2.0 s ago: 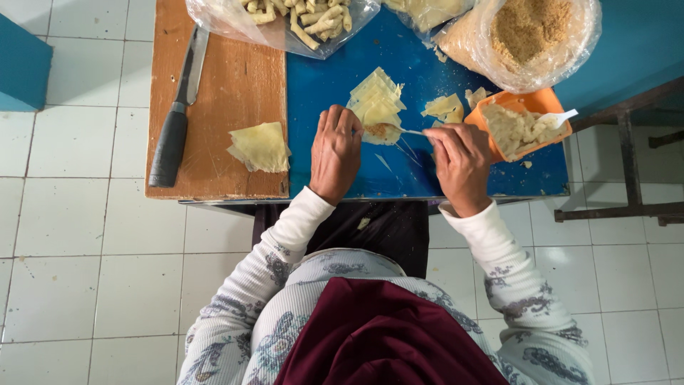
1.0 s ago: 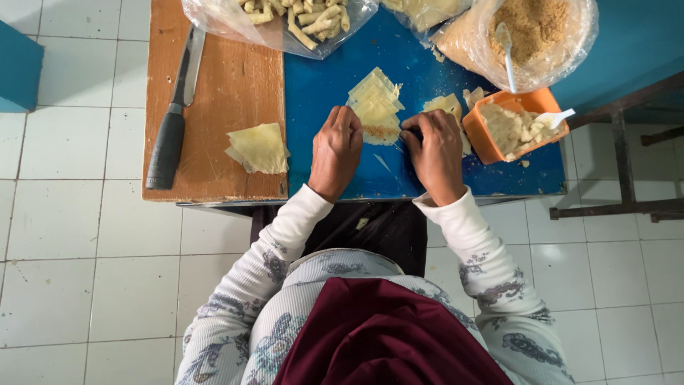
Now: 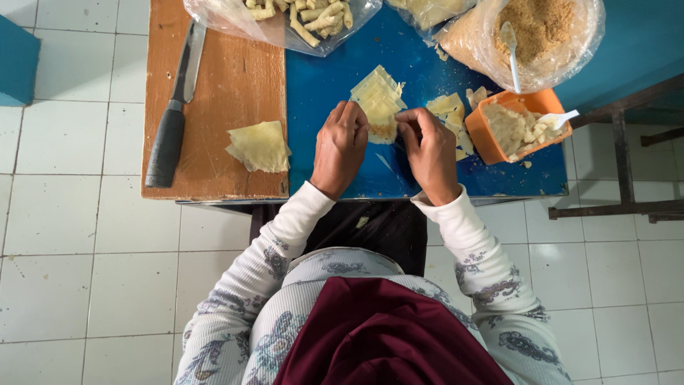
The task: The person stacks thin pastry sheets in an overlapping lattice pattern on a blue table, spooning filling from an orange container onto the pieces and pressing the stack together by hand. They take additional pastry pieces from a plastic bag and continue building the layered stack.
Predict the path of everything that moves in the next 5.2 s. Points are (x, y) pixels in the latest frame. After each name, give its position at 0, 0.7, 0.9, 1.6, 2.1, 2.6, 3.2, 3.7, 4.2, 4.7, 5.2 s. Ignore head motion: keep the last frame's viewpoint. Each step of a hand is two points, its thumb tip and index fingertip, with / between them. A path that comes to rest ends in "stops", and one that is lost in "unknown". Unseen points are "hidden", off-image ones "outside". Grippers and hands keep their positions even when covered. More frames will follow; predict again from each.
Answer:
white plastic filling spoon: (512, 56) (512, 56) (512, 56) (512, 56) (512, 56) (512, 56) (512, 56) (512, 55) (513, 55) (545, 49) (531, 64)
thin pastry sheet with filling: (381, 120) (378, 119) (382, 117) (378, 122) (380, 118) (377, 106) (381, 95) hidden hidden hidden hidden
left hand: (362, 123)/(358, 124) (375, 145)/(373, 123) (372, 118)/(372, 119) (374, 122)/(371, 120) (372, 110)/(371, 111) (366, 130)/(372, 112) (383, 145)/(384, 116) (382, 145)/(384, 117) (379, 146)/(380, 120) stops
right hand: (403, 122)/(402, 117) (392, 127)/(395, 125) (390, 115)/(395, 114) (382, 128)/(385, 119) (390, 122)/(386, 115) (391, 108)/(378, 80) (370, 91)/(359, 50) outside (518, 87)/(531, 73) (567, 71)/(563, 66) (552, 77)/(551, 65)

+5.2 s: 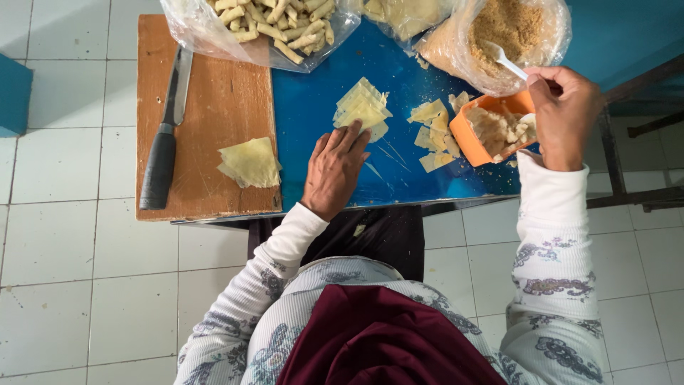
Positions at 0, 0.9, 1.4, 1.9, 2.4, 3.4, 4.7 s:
white plastic filling spoon: (511, 66) (385, 121) (383, 125) (410, 123) (500, 73) (504, 67) (504, 67)
left hand: (366, 155)/(367, 129) (345, 133)/(334, 126) (345, 129)/(336, 121) (343, 125)/(336, 118) (346, 121)/(343, 120) (354, 125)/(352, 112) (361, 122)/(360, 115)
right hand: (532, 77)/(530, 66) (412, 125)/(408, 121) (411, 129)/(410, 126) (429, 125)/(428, 122) (471, 90)/(459, 80) (384, 132)/(378, 119) (368, 124)/(372, 115)

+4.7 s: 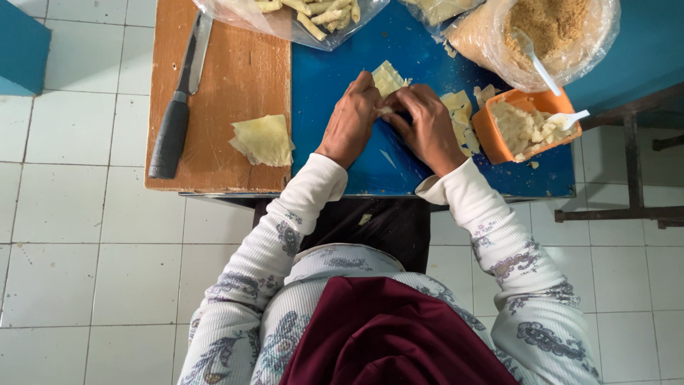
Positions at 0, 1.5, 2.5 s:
left hand: (378, 109)/(378, 101) (371, 122)/(376, 104) (373, 92)/(364, 74)
right hand: (385, 112)/(391, 102) (399, 94)/(385, 71) outside

